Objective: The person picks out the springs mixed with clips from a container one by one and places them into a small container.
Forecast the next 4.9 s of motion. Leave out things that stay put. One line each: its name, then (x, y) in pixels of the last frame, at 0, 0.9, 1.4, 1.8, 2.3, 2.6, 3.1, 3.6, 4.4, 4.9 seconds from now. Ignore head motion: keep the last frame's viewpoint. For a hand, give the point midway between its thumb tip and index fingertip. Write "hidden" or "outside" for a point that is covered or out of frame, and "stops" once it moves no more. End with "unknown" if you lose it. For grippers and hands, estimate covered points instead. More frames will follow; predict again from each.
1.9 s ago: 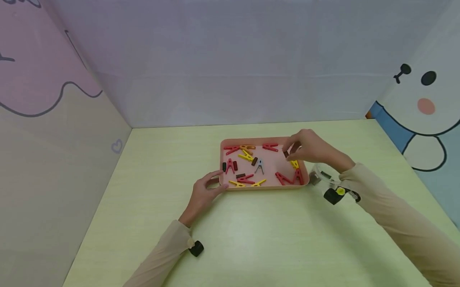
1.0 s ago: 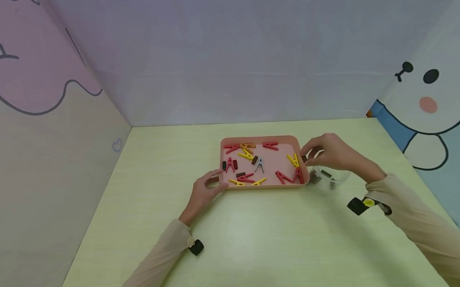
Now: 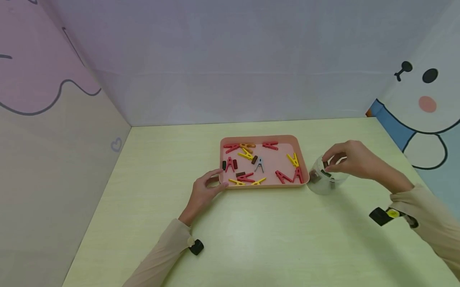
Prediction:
small dark coil spring: (326, 164) (329, 170) (318, 190) (318, 190) (318, 190) (318, 190) (318, 190) (318, 190) hidden hidden
right hand: (323, 166) (327, 173) (330, 172) (326, 170) (317, 164) (309, 162) (296, 163) (284, 161) (267, 155) (258, 157)

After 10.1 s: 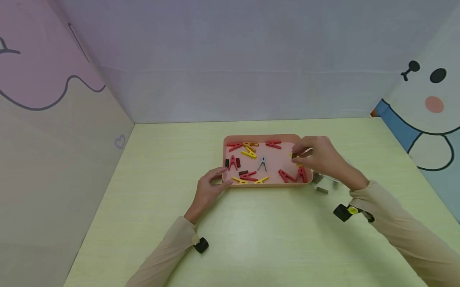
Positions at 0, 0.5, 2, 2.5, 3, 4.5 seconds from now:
small dark coil spring: (294, 155) (302, 158) (327, 166) (332, 169) hidden hidden
right hand: (291, 158) (299, 160) (325, 168) (329, 171) (334, 171) (298, 160)

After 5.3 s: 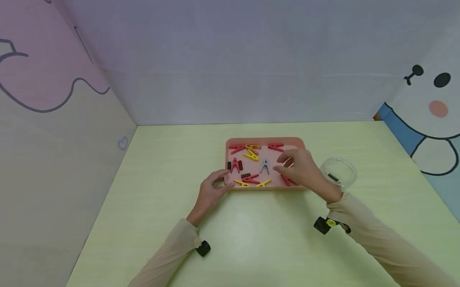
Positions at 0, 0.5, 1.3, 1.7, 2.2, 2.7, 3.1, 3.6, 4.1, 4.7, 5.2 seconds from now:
small dark coil spring: (246, 175) (246, 175) (246, 175) (246, 175) hidden hidden hidden (243, 172) (247, 170) (256, 169) (264, 169)
right hand: (274, 166) (262, 169) (248, 171) (245, 174) (241, 175) (242, 176) (241, 175) (240, 176) (241, 172) (251, 173) (258, 173)

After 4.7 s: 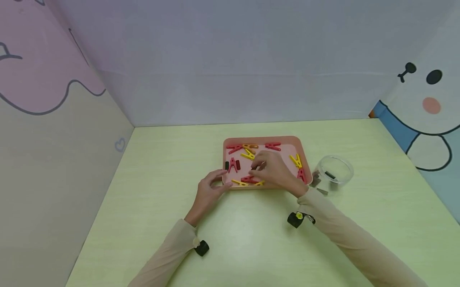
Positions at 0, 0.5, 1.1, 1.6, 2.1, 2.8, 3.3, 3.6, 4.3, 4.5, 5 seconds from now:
small dark coil spring: (254, 168) (261, 168) (274, 166) (284, 165) (294, 164) (311, 163) (321, 164) (325, 164) (330, 164) hidden hidden
right hand: (249, 172) (256, 171) (270, 168) (281, 166) (290, 166) (307, 166) (318, 165) (322, 165) (326, 167) (326, 167) (323, 164)

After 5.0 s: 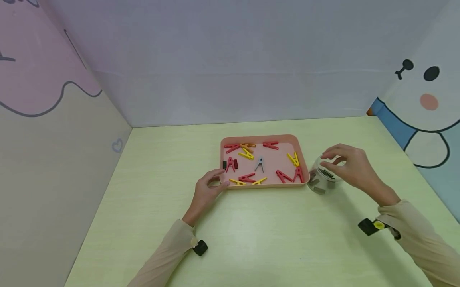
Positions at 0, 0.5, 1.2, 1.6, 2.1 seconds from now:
right hand: (320, 162) (306, 159) (279, 158) (266, 159) (257, 161)

